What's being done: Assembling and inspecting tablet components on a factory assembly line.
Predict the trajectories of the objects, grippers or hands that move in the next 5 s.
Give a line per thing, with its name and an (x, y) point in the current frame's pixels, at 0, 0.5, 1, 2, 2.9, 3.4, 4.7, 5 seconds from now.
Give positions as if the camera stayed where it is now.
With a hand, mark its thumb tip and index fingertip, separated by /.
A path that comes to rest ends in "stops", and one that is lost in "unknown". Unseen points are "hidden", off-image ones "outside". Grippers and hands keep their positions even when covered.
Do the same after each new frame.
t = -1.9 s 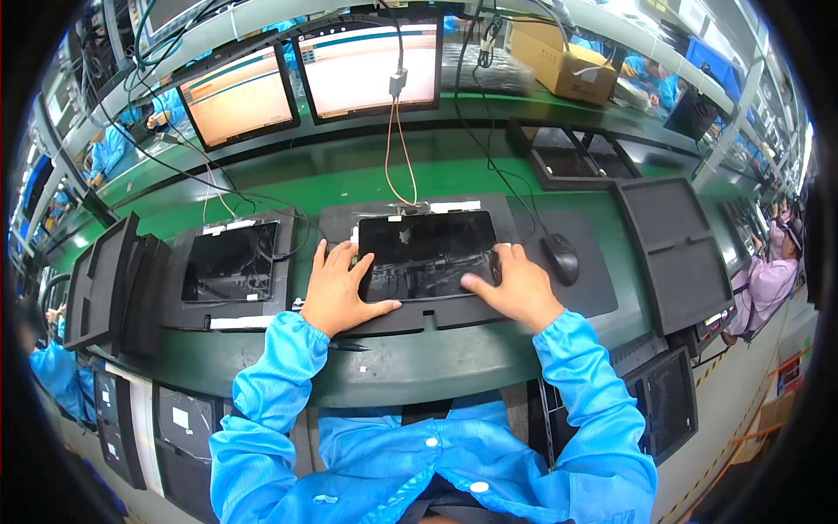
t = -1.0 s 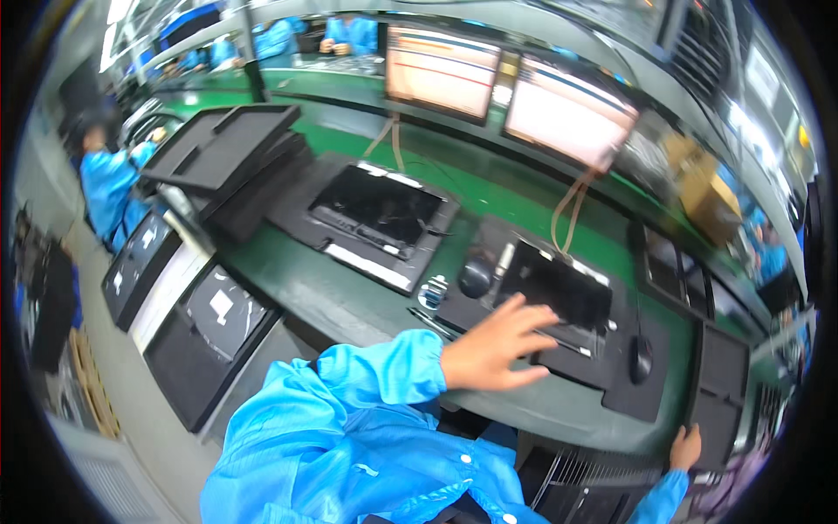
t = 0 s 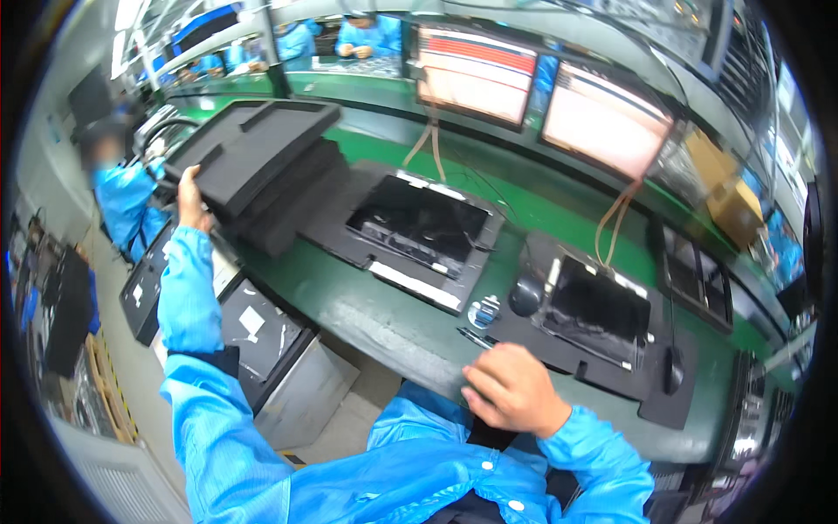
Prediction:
black foam tray with tablets: (694, 272) (694, 272) (694, 272) (694, 272) (694, 272) (694, 272) (630, 239) (676, 266)
black tablet: (419, 221) (419, 221) (430, 217) outside (668, 520) stops
black tablet: (678, 262) (678, 262) (678, 262) (678, 262) (678, 262) (678, 262) (678, 262) (649, 245)
left hand: (196, 167)/(205, 166) (373, 262)/(376, 233) (384, 247)/(403, 227) (543, 411)/(558, 409) (469, 363)/(467, 363) (479, 367)/(474, 367) (432, 338)/(423, 356) (446, 341)/(438, 353)
right hand: (472, 394)/(472, 376) (474, 259)/(481, 250) (446, 236)/(472, 205) outside (522, 310)/(537, 280) (507, 296)/(523, 268) (663, 298)/(670, 289) (703, 323)/(713, 318)

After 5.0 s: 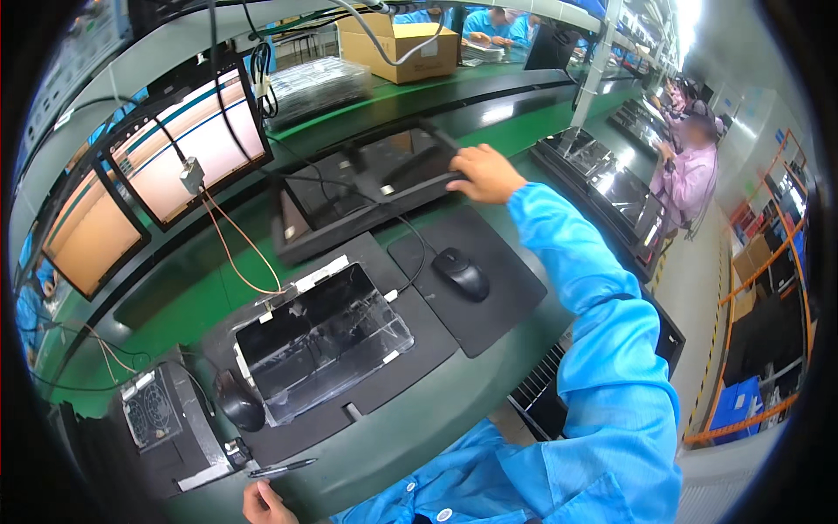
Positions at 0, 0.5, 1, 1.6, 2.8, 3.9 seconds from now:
black foam tray with tablets: (367, 183) (556, 235) (532, 276) stops
black tablet: (325, 196) (522, 199) (524, 204) (552, 166) (198, 515) (185, 491)
thin black cable with plug: (192, 410) (192, 410) (192, 410) (192, 410) (211, 382) (195, 473)
left hand: (261, 486)/(273, 493) (268, 485)/(275, 488) (272, 484)/(278, 490) (307, 499)/(262, 468) outside (194, 512)/(186, 493)
right hand: (453, 191)/(459, 175) (575, 308)/(593, 301) (555, 217)/(561, 202) (586, 185)/(574, 193) (218, 376)/(214, 372) (212, 483)/(197, 475)

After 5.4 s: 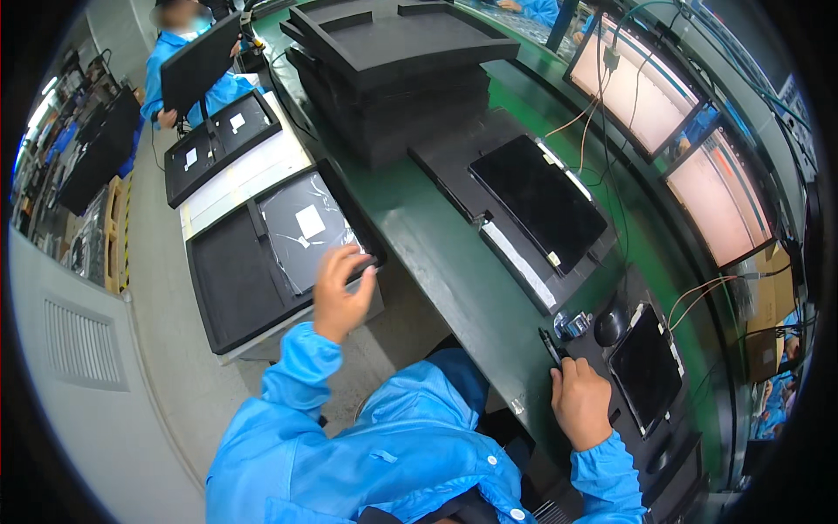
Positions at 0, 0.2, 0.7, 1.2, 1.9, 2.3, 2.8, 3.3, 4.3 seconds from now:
black pen: (551, 351) (538, 359) (486, 308) (428, 315) (328, 264) (373, 333) (570, 366) stops
left hand: (374, 279)/(366, 261) (326, 318)/(307, 271) (325, 312)/(312, 269) (327, 312)/(314, 273) (328, 313)/(314, 273) (312, 308)/(301, 273) (508, 426)/(533, 418) (547, 451)/(567, 448) (552, 475)/(588, 445)
right hand: (557, 377)/(567, 375) (548, 381)/(557, 373) (474, 306)/(482, 296) (416, 315)/(434, 315) (320, 265)/(324, 260) (381, 346)/(370, 321) (528, 401)/(545, 392) (613, 450)/(618, 451) (622, 447)/(623, 449)

